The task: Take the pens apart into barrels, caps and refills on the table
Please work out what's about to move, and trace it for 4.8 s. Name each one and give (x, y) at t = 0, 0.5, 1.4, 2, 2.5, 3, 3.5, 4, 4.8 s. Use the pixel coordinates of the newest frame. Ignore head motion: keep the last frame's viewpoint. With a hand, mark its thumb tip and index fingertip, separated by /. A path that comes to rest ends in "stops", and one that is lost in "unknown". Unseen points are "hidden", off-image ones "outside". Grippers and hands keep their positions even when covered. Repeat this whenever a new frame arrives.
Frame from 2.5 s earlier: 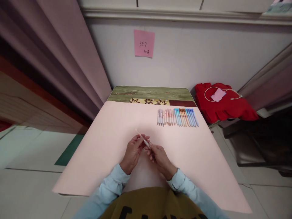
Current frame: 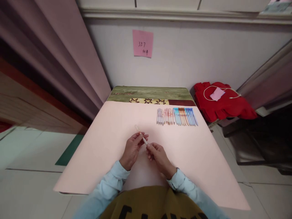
pale pink pen barrel: (141, 134) (138, 134) (100, 137) (103, 152) (107, 157) (107, 153) (110, 150) hidden hidden
white pen refill: hidden hidden (115, 149) (120, 156) (113, 158) (113, 154) (114, 150) hidden hidden
translucent pen cap: hidden hidden (139, 154) (123, 155) (116, 153) (116, 151) (117, 148) hidden hidden
left hand: (143, 134)/(143, 134) (141, 134)/(140, 134) (107, 136)/(109, 136) (106, 156)/(105, 163) (113, 158)/(112, 167) (115, 154)/(110, 158) (119, 152)/(114, 155) (125, 156)/(127, 147) (135, 135)/(139, 132)
right hand: (148, 144)/(148, 150) (146, 146)/(147, 151) (142, 151)/(145, 157) (127, 159)/(129, 155) (118, 159)/(120, 157) (117, 161)/(120, 154) (120, 158)/(121, 154) (165, 118)/(167, 120) (145, 139)/(141, 143)

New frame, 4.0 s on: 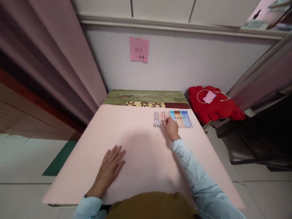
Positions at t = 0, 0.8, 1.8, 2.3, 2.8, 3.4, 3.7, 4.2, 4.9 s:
pale pink pen barrel: hidden (134, 137) (121, 140) (121, 139) (115, 140) (91, 153) (83, 154) (102, 160) (100, 165)
white pen refill: hidden hidden hidden hidden hidden (108, 159) (109, 161) (111, 167) (110, 164)
translucent pen cap: hidden hidden hidden hidden hidden (123, 157) (123, 161) (122, 164) (122, 164)
left hand: (122, 161)/(125, 151) (133, 139)/(136, 135) (128, 139)/(129, 138) (128, 139)/(129, 138) (123, 138)/(123, 138) (100, 150)/(101, 150) (92, 150)/(95, 150) (106, 163)/(102, 169) (107, 168)/(101, 173)
right hand: (162, 121)/(164, 123) (143, 142)/(139, 147) (134, 150)/(135, 155) (136, 145)/(133, 152) (132, 153)/(139, 152) (127, 156)/(127, 162) (126, 158)/(125, 161) (139, 148)/(138, 151) (155, 122)/(160, 121)

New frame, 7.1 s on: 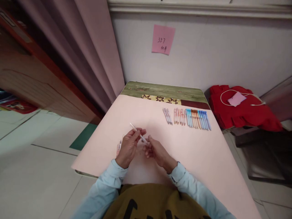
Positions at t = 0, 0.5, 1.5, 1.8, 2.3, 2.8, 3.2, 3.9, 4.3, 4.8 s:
pale pink pen barrel: (136, 130) (134, 129) (106, 131) (113, 134) (111, 134) (111, 143) (115, 145) stops
pale lilac pen barrel: hidden hidden hidden hidden hidden hidden hidden (168, 114) (159, 135) (154, 149)
pale lilac pen: hidden hidden hidden hidden hidden hidden hidden (166, 115) (158, 133) (158, 138)
white pen refill: hidden hidden (121, 139) (124, 145) (124, 148) (126, 145) stops
left hand: (140, 131)/(141, 130) (138, 131)/(139, 129) (114, 130)/(114, 129) (119, 134)/(118, 133) (118, 133)/(116, 136) (115, 144)/(111, 149) (117, 145)/(113, 151) (126, 140)/(122, 144) (150, 149)/(149, 152) (153, 141)/(157, 139)
right hand: (147, 138)/(144, 144) (144, 142)/(144, 146) (144, 143)/(146, 150) (138, 144)/(138, 145) (134, 149)/(135, 145) (130, 153)/(133, 150) (161, 124)/(164, 123) (168, 121)/(170, 122) (163, 143)/(165, 147) (158, 150)/(154, 160)

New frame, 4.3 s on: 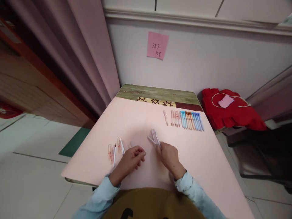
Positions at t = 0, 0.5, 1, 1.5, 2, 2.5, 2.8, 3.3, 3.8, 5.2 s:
pale lilac pen barrel: (155, 137) (149, 152) (141, 150) (132, 148) (120, 148) (112, 149) (115, 152) (113, 152) hidden hidden
pale lilac pen barrel: (151, 141) hidden hidden hidden hidden hidden hidden hidden (144, 148) (130, 151)
pale lilac pen: (153, 135) (154, 143) stops
white pen refill: hidden hidden hidden hidden (132, 156) (133, 149) (131, 150) (127, 150) stops
left hand: (146, 152)/(145, 155) (148, 143)/(153, 142) (144, 149)/(144, 149) (135, 148)/(134, 147) (124, 146)/(123, 146) (117, 151)/(113, 153) (120, 153)/(116, 153) (115, 154)/(115, 151) (121, 154)/(121, 151) (130, 148)/(131, 146)
right hand: (159, 145)/(161, 149) (153, 152)/(150, 163) (147, 159)/(145, 162) (142, 153)/(139, 163) (133, 161)/(138, 159) (136, 152)/(139, 155) (133, 153)/(138, 154) (132, 157)/(135, 155) (147, 153)/(149, 153) (139, 158)/(137, 165)

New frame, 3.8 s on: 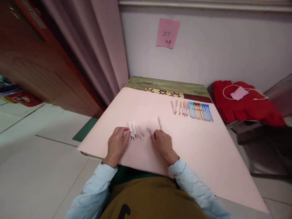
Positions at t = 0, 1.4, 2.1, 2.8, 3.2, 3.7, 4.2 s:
pale lilac pen barrel: (151, 131) (139, 129) (138, 125) (126, 122) (108, 121) (114, 123) (128, 128)
white pen refill: hidden hidden hidden (138, 129) (124, 128) (134, 136) (134, 136)
left hand: (130, 132)/(129, 131) (139, 125)/(139, 125) (139, 123)/(139, 123) (130, 121)/(130, 122) (113, 119)/(113, 120) (118, 121)/(116, 122) (135, 133)/(131, 131)
right hand: (154, 135)/(156, 136) (147, 134)/(144, 142) (147, 131)/(144, 140) (143, 133)/(145, 136) (147, 131)/(149, 138) (149, 128)/(148, 130) (161, 128)/(163, 131)

